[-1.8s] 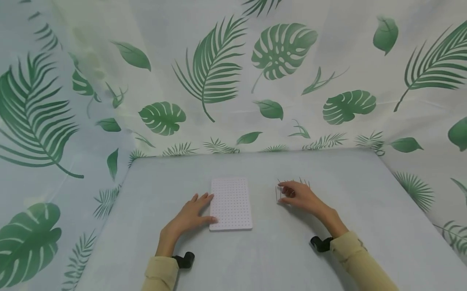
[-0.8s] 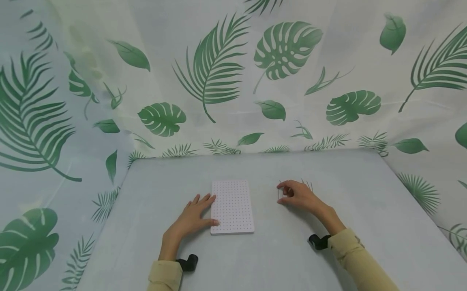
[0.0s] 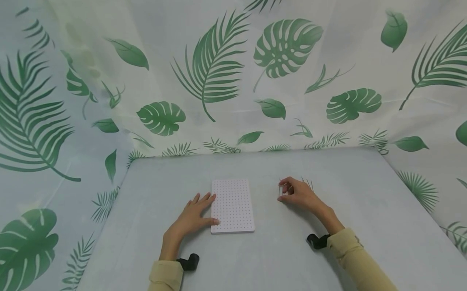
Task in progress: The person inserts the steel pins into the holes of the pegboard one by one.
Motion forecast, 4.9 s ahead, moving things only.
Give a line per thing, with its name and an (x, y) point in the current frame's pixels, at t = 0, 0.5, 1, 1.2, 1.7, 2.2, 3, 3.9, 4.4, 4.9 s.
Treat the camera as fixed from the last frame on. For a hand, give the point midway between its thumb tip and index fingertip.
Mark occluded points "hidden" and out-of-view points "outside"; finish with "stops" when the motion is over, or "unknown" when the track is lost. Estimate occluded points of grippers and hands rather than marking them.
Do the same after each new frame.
thin steel pin: (282, 191) (282, 190) (278, 187) (274, 187) (261, 187) (253, 186) (241, 185) (236, 186) stops
right hand: (287, 191) (288, 189) (284, 186) (280, 186) (268, 185) (261, 184) (248, 183) (243, 184) stops

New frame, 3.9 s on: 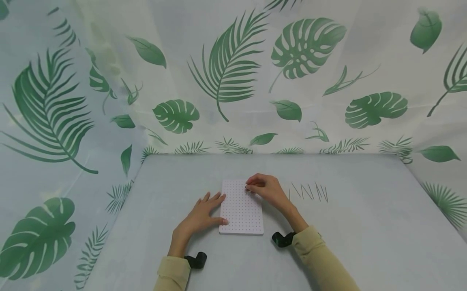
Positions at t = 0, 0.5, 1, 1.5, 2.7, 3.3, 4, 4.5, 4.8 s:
right hand: (254, 185) (253, 186) (253, 186) (253, 189) (272, 188) (295, 186) (297, 194) stops

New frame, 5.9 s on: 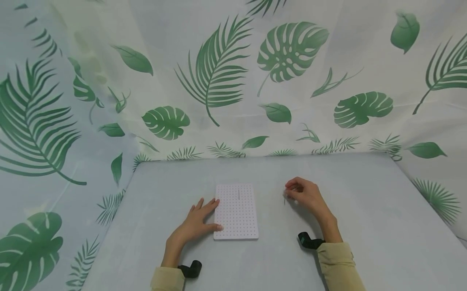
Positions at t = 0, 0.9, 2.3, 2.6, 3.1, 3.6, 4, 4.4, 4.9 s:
thin steel pin: (285, 193) (277, 192) (249, 193) (245, 194) (241, 195) (240, 196) stops
right hand: (294, 189) (286, 187) (258, 191) (253, 191) (249, 192) (248, 193) (247, 195) (255, 194) (271, 194)

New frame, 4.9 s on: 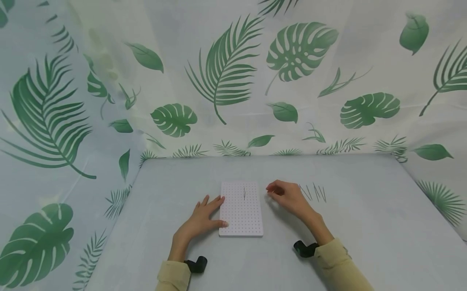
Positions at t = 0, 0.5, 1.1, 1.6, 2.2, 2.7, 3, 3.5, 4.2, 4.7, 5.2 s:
thin steel pin: (294, 190) (294, 190) (294, 190) (294, 190) (294, 189) (295, 189) (295, 189) (291, 188) (276, 188) (265, 188) (255, 189)
right hand: (276, 192) (293, 191) (306, 192) (305, 191) (302, 189) (302, 190) (303, 188) (299, 188) (282, 187) (271, 187) (262, 186)

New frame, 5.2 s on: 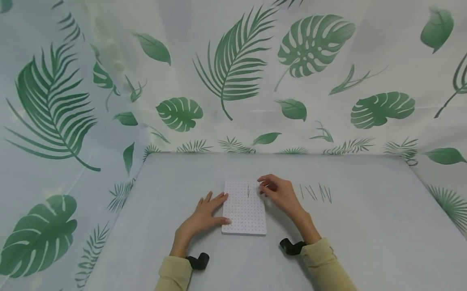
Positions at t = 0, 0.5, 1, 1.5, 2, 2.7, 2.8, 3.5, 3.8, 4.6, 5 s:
thin steel pin: (260, 188) (253, 191) (250, 192) (248, 194) stops
right hand: (267, 185) (262, 188) (259, 189) (257, 191) (256, 193) (276, 194) (280, 195) (304, 193) (311, 191) stops

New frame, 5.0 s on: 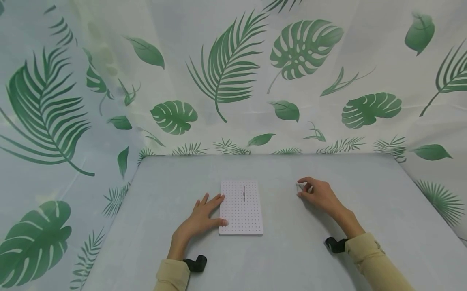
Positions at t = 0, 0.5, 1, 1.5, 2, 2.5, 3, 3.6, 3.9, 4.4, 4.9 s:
thin steel pin: (298, 188) (298, 188) (292, 187) (284, 188) (277, 190) (267, 190) (259, 191) (249, 195) (246, 195) (245, 197) (245, 200)
right hand: (306, 188) (306, 188) (300, 187) (291, 187) (284, 188) (274, 189) (266, 190) (258, 194) (256, 194) (254, 196) (271, 196)

